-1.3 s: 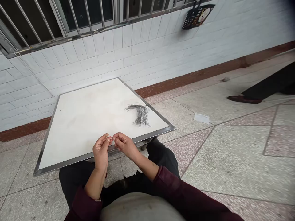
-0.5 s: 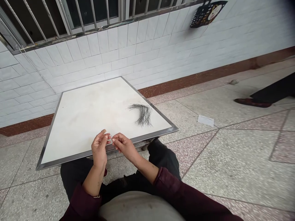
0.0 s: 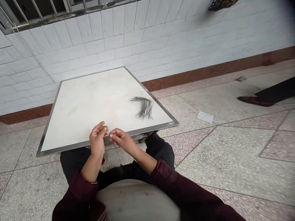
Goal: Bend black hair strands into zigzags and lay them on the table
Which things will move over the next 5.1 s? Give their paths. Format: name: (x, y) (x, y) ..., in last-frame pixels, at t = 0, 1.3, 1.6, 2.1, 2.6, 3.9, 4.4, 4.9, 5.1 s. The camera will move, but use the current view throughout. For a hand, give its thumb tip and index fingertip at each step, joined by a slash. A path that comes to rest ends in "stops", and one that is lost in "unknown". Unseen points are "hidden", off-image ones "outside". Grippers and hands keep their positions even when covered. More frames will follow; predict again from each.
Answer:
thin black hair strand: (107, 135) (95, 123) (100, 124) (96, 127) (96, 126) (101, 125) (105, 124) stops
left hand: (106, 127)/(103, 123) (103, 128)/(103, 124) (104, 128)/(105, 124) (105, 129)/(105, 124) (105, 129)/(106, 125) (110, 131)/(111, 128) (116, 135)/(115, 128) (118, 137)/(114, 128) (118, 138)/(115, 129)
right hand: (110, 135)/(111, 136) (110, 140)/(110, 142) (111, 140)/(109, 142) (113, 135)/(113, 137) (113, 137)/(111, 137) (116, 134)/(115, 129) (118, 135)/(121, 121) (119, 134)/(121, 123) (121, 131)/(120, 128)

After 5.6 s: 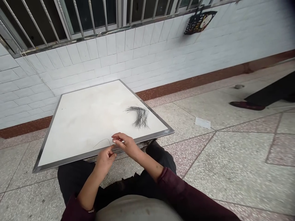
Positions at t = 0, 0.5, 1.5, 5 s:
thin black hair strand: (107, 139) (107, 141) (109, 140) (88, 111)
left hand: (116, 154)/(117, 146) (115, 156)/(118, 153) (103, 144)/(105, 140) unknown
right hand: (114, 140)/(112, 138) (109, 142)/(106, 140) (114, 140)/(111, 139) (139, 162)/(137, 165)

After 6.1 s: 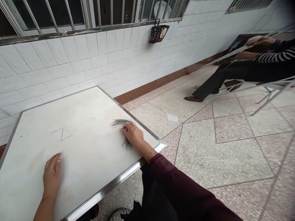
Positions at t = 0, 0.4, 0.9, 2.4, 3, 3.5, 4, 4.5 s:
thin black hair strand: hidden hidden (115, 140) outside (71, 205) (64, 211) (68, 204) (69, 205)
left hand: (59, 159)/(60, 153) (59, 159)/(61, 154) (58, 159)/(61, 153) (84, 201)/(84, 183) (89, 218)/(91, 194) (85, 218)/(88, 199) (85, 217)/(91, 197) (88, 215)/(94, 196)
right hand: (123, 128)/(124, 129) (122, 130)/(123, 132) (113, 134)/(113, 135) outside outside outside outside outside

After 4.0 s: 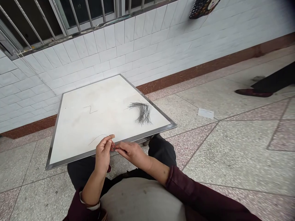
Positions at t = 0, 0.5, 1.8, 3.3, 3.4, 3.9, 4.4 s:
thin black hair strand: (101, 135) (102, 136) (103, 133) (111, 135) (112, 135) (112, 138) (115, 137)
left hand: (111, 139)/(114, 136) (112, 140)/(115, 137) (112, 138)/(112, 133) (116, 144)/(118, 142) (110, 143)/(111, 137) (104, 143)/(107, 138) (109, 144)/(112, 137)
right hand: (116, 150)/(116, 150) (124, 147)/(115, 150) (123, 142)/(120, 143) (117, 136)/(114, 136) (118, 136)/(115, 136) (119, 138)/(116, 139) (121, 136)/(118, 137)

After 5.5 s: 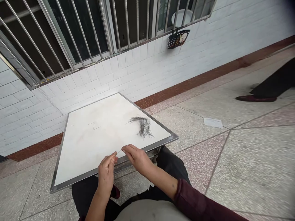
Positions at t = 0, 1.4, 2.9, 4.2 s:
thin black hair strand: (119, 152) (120, 154) (112, 147) (117, 139)
left hand: (114, 158)/(116, 152) (127, 165)/(122, 155) (115, 157)/(111, 149) unknown
right hand: (125, 150)/(122, 151) (122, 154)/(121, 156) (126, 159)/(122, 161) (123, 149)/(122, 148)

